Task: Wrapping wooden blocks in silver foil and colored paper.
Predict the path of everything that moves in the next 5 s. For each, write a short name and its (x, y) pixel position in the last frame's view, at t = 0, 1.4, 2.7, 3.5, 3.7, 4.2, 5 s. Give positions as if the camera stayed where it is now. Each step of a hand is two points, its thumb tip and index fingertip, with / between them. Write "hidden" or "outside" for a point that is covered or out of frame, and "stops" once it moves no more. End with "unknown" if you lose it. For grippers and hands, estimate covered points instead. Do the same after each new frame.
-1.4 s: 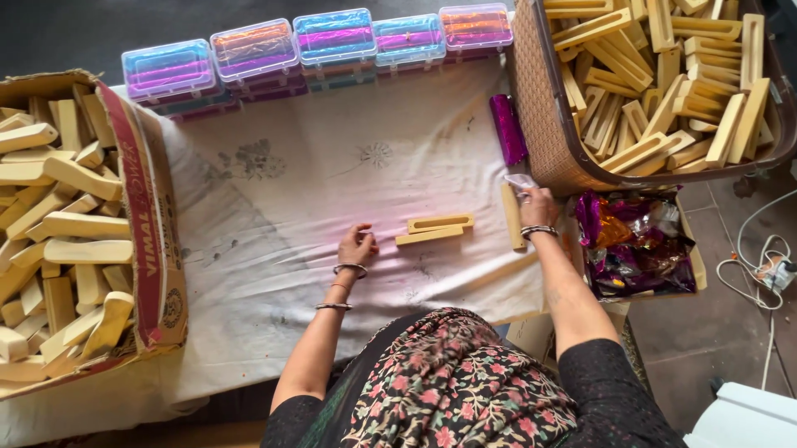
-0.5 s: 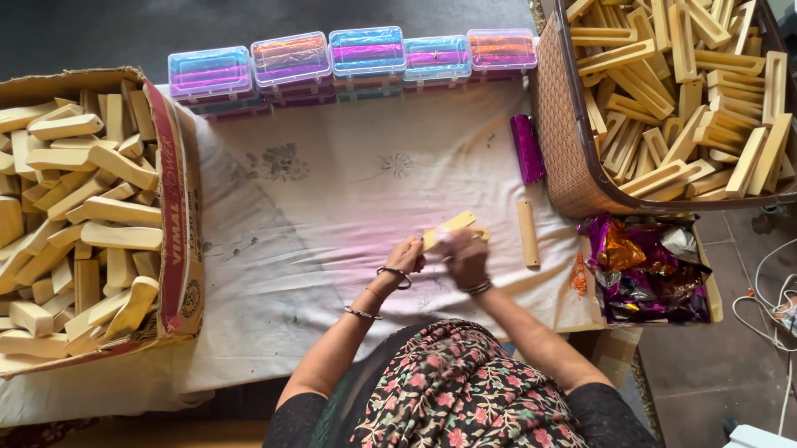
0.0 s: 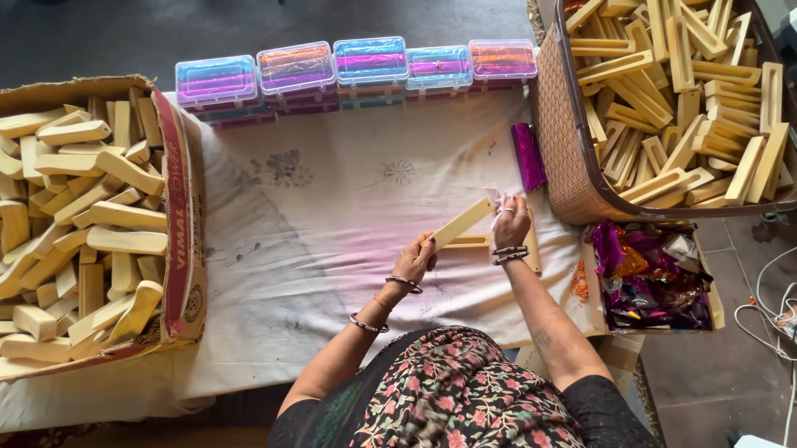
flat wooden block with small holes: (461, 224) (461, 221) (396, 221) stops
slotted wooden block: (461, 243) (461, 243) (445, 249) (454, 216) (462, 212) (451, 226) (452, 206)
small white wiping cloth: (501, 202) (455, 210) (467, 254) (489, 210) (444, 213) (485, 210) (440, 224)
left hand: (434, 239)/(442, 234) (451, 249)/(445, 229) (431, 264)/(423, 254) (439, 240)/(443, 248) (452, 239)/(445, 222) (441, 245)/(446, 255) (444, 237)/(439, 219)
right hand: (507, 198)/(499, 202) (465, 205)/(454, 214) (477, 265)/(474, 248) (497, 200)/(484, 203) (469, 212)/(448, 216) (481, 208)/(474, 205) (462, 214)/(451, 215)

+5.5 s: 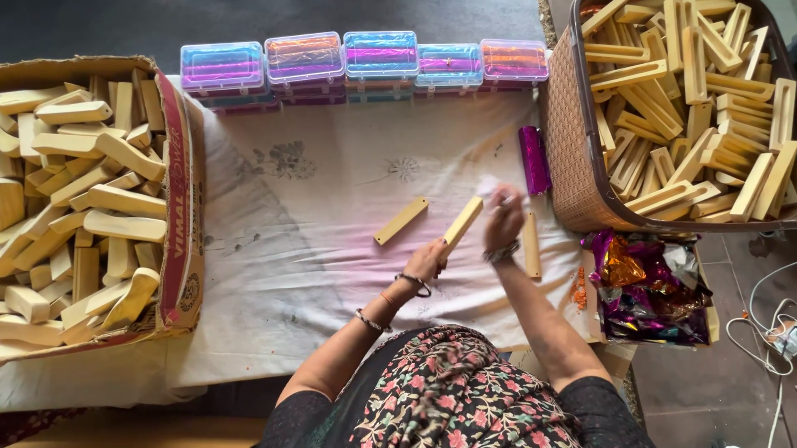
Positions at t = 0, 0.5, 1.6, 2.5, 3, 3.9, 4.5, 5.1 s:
flat wooden block with small holes: (400, 220) (400, 220) (407, 216) (452, 215) (469, 237) (451, 218) (454, 225) (429, 233)
slotted wooden block: (462, 223) (474, 218) (439, 245) stops
small white wiping cloth: (493, 192) (503, 210) (493, 239) (480, 222) (502, 203) (461, 233) (439, 231) (492, 254)
left hand: (446, 244)/(448, 256) (452, 242)/(455, 254) (401, 240)/(390, 217) (444, 239)/(442, 227) (455, 260)/(447, 245) (444, 249)/(445, 227) (438, 244)/(440, 249) (419, 239)/(421, 239)
right hand: (502, 196)/(495, 191) (512, 191)/(495, 199) (486, 261)/(481, 241) (501, 203)/(482, 208) (513, 189)/(501, 196) (461, 220)/(450, 223) (446, 237)/(452, 226) (483, 249)/(488, 239)

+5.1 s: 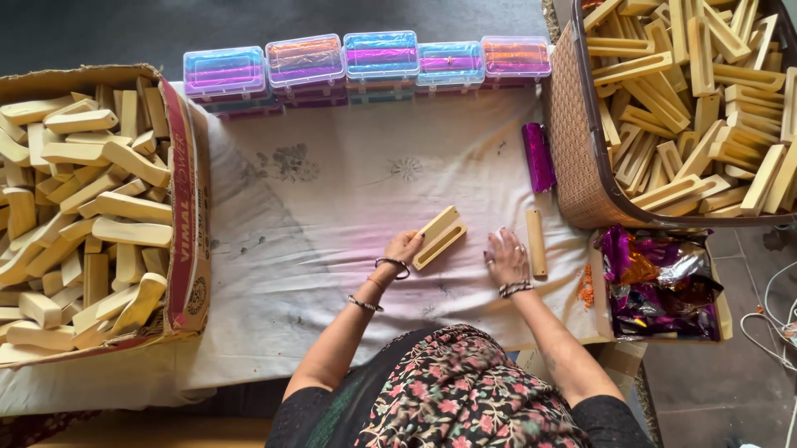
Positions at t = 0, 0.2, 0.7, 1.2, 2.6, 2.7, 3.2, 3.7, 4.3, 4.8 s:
flat wooden block with small holes: (433, 229) (422, 227) (418, 229) (418, 229) (418, 229) (418, 229) (419, 225) (453, 244) (472, 244) (448, 251)
slotted wooden block: (440, 246) (440, 246) (443, 242) (482, 242) (470, 248) (470, 247) (446, 239) stops
small white wiping cloth: (497, 249) (495, 252) (497, 250) (457, 248) (498, 222) (508, 227) (501, 240) (473, 209) (496, 212) (500, 240)
left hand: (423, 235)/(426, 235) (410, 233)/(406, 230) (433, 261)/(423, 241) (452, 250)/(452, 259) (450, 257)/(455, 266) (449, 258)/(452, 263) (408, 236)/(401, 224) (443, 243)/(446, 250) (456, 266)/(452, 252) (436, 262)/(421, 249)
right hand: (488, 245)/(493, 234) (484, 255)/(489, 237) (485, 254)/(490, 238) (451, 247)/(446, 244) (492, 217)/(490, 221) (499, 217)/(501, 221) (493, 242)/(496, 235) (463, 223)/(461, 222) (495, 203)/(492, 203) (484, 245)/(492, 228)

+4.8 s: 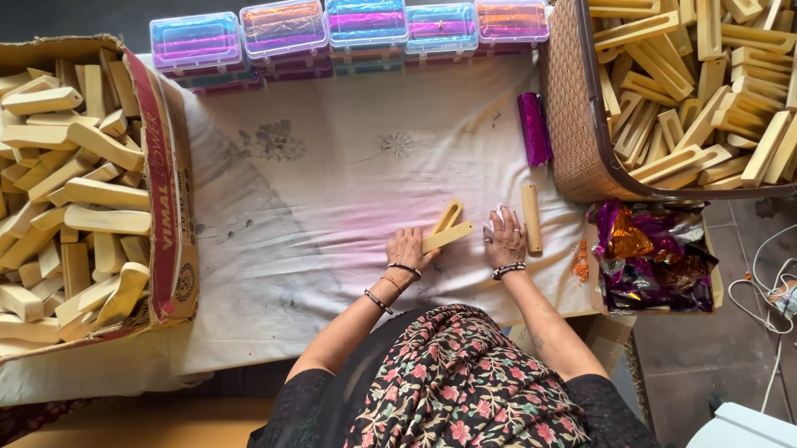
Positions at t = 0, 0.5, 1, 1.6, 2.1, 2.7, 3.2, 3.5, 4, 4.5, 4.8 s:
flat wooden block with small holes: (447, 236) (434, 240) (430, 237) (430, 229) (435, 230) stops
left hand: (435, 248)/(420, 235) (409, 244)/(413, 228) (417, 246)/(417, 225) (420, 236)/(416, 216) (421, 235)/(408, 206) (406, 236)/(387, 206) (402, 240)/(386, 211) (403, 240)/(388, 211) (400, 222)/(384, 203) (550, 246)/(559, 223) (598, 259)/(616, 238)
right hand: (484, 229)/(492, 211) (481, 230)/(495, 210) (442, 241)/(442, 215) (447, 233)/(441, 216) (452, 225)/(466, 203) (459, 233)/(481, 207) (467, 257)/(484, 234) (470, 259)/(484, 235) (584, 253)/(583, 250) (652, 248)/(661, 244) (634, 241)/(638, 238)

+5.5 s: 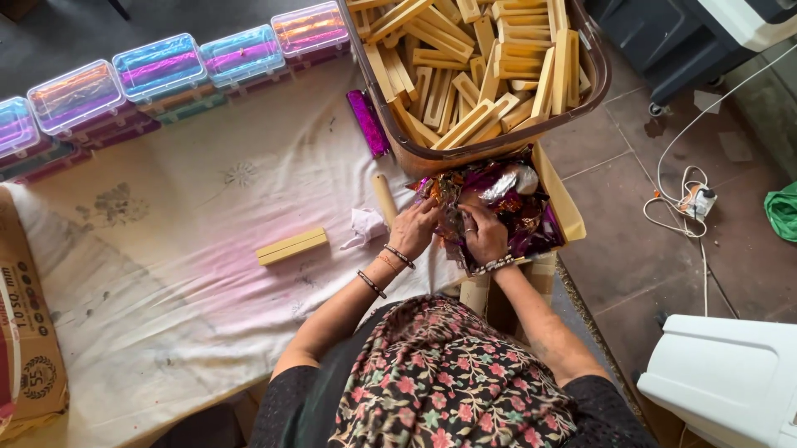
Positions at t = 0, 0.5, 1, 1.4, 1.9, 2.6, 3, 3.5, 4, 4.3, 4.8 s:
flat wooden block with small holes: (293, 250) (293, 250) (293, 250) (293, 250) (293, 250) (293, 250) (293, 250) (296, 263) (332, 233) (331, 226) (329, 238)
slotted wooden block: (290, 241) (290, 241) (290, 241) (290, 241) (290, 241) (290, 241) (290, 241) (292, 255) (334, 226) (333, 221) (330, 232)
orange and silver foil sheet: (446, 194) (464, 194) (474, 198) (508, 221) (505, 252) (425, 238) (340, 257) (172, 258) (259, 254) (280, 256) (268, 269)
left hand: (439, 222)/(439, 216) (446, 222)/(446, 194) (452, 238)/(458, 209) (455, 231)/(459, 204) (457, 224)/(458, 209) (395, 250)/(391, 219) (334, 246)/(340, 241) (190, 244)/(193, 246) (276, 248)/(290, 229) (304, 281)/(313, 260) (285, 282)/(279, 254)
right hand: (462, 218)/(459, 208) (478, 198)/(479, 191) (499, 195)/(497, 193) (547, 192)/(544, 182) (554, 214)/(530, 213) (439, 211)/(434, 199) (336, 231)/(333, 223) (317, 262)/(308, 238) (351, 242)/(360, 226) (347, 235)/(353, 220) (300, 283)/(295, 253)

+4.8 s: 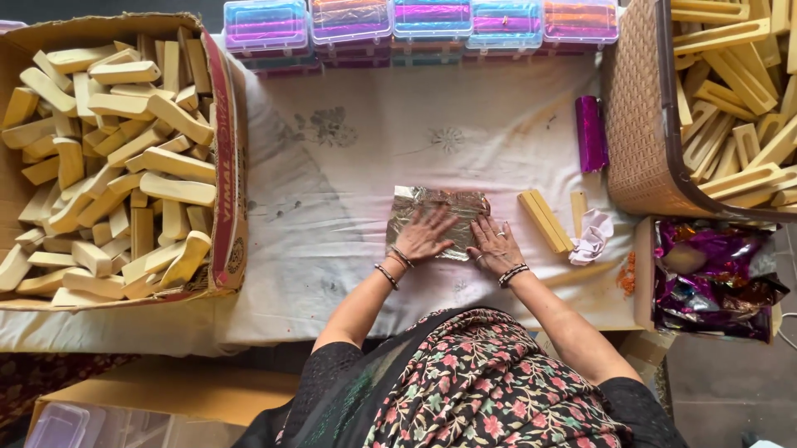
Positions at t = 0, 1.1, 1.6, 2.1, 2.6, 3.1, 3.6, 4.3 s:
flat wooden block with small holes: (540, 223) (540, 223) (540, 223) (540, 223) (540, 223) (533, 207) (529, 207) (449, 210)
slotted wooden block: (549, 219) (549, 219) (549, 219) (549, 219) (549, 219) (544, 203) (538, 203) (454, 201)
orange and silver foil sheet: (437, 223) (441, 222) (443, 213) (443, 210) (456, 207) (450, 207) (454, 185) (453, 185)
left hand: (452, 243)/(456, 214) (451, 210)/(451, 185) (460, 236)/(459, 209) (454, 245)/(467, 216) (458, 233)/(465, 216) (465, 242)/(463, 212) (461, 230)/(463, 207) (444, 211)/(423, 191)
right hand: (467, 250)/(473, 219) (471, 251)/(475, 221) (470, 249)/(477, 221) (466, 238)/(464, 211) (487, 258)/(480, 237) (540, 237)/(549, 217) (535, 226)/(549, 205) (470, 220)/(469, 197)

